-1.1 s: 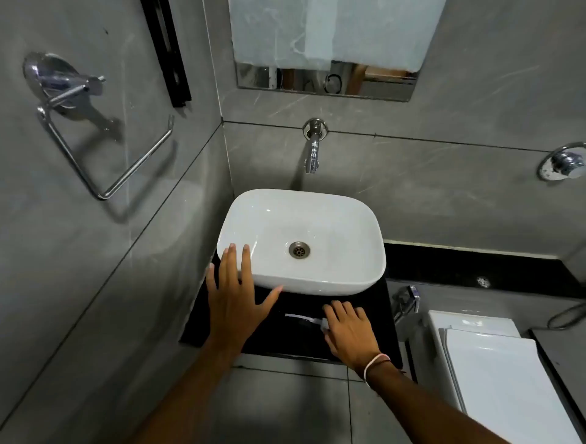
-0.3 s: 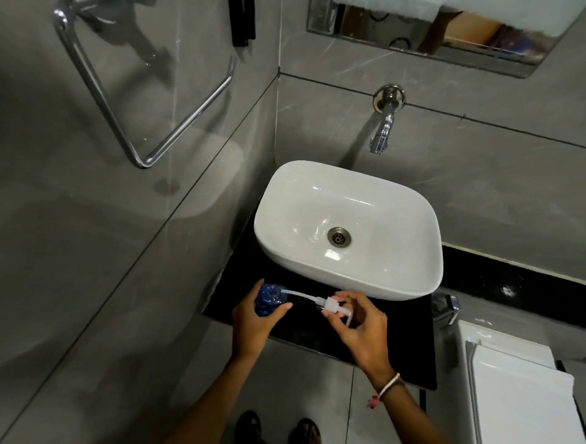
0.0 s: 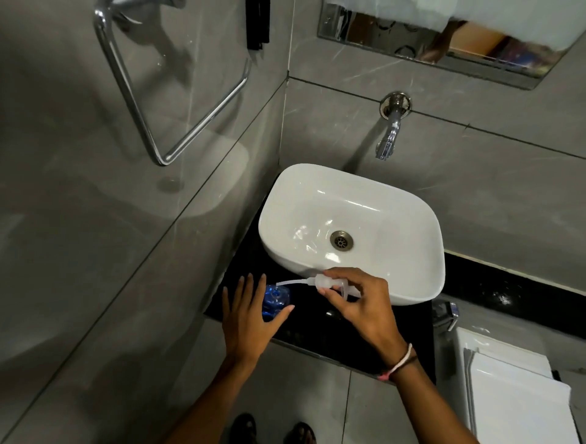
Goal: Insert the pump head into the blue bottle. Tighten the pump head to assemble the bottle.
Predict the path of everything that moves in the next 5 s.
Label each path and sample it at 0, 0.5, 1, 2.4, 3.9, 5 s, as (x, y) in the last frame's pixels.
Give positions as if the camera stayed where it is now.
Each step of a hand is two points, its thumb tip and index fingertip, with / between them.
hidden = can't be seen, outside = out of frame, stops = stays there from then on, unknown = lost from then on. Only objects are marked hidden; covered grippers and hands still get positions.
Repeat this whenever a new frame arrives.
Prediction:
white pump head with tube: (324, 283) (281, 287) (279, 290) stops
right hand: (319, 291)/(322, 277) (291, 289)/(274, 277) (284, 305)/(270, 272) (278, 294)/(275, 284) (270, 309)/(272, 272) (271, 304)/(276, 287)

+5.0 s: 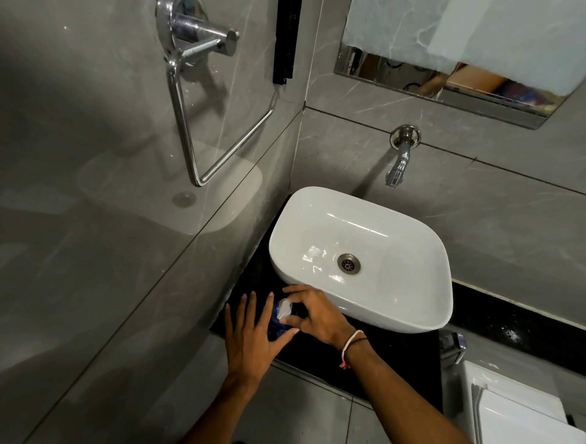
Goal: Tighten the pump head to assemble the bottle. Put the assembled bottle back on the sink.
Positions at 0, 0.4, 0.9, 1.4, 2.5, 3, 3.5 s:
left hand: (294, 327)/(269, 304) (293, 330)/(269, 306) (292, 333)/(269, 309) (290, 334)/(270, 308) (289, 333)/(270, 311) (286, 337)/(271, 308) (300, 332)/(275, 300)
right hand: (279, 323)/(284, 306) (282, 323)/(282, 299) (282, 318)/(282, 300) (280, 319)/(281, 301) (278, 315)/(278, 294) (276, 312)/(282, 299) (297, 348)/(295, 315)

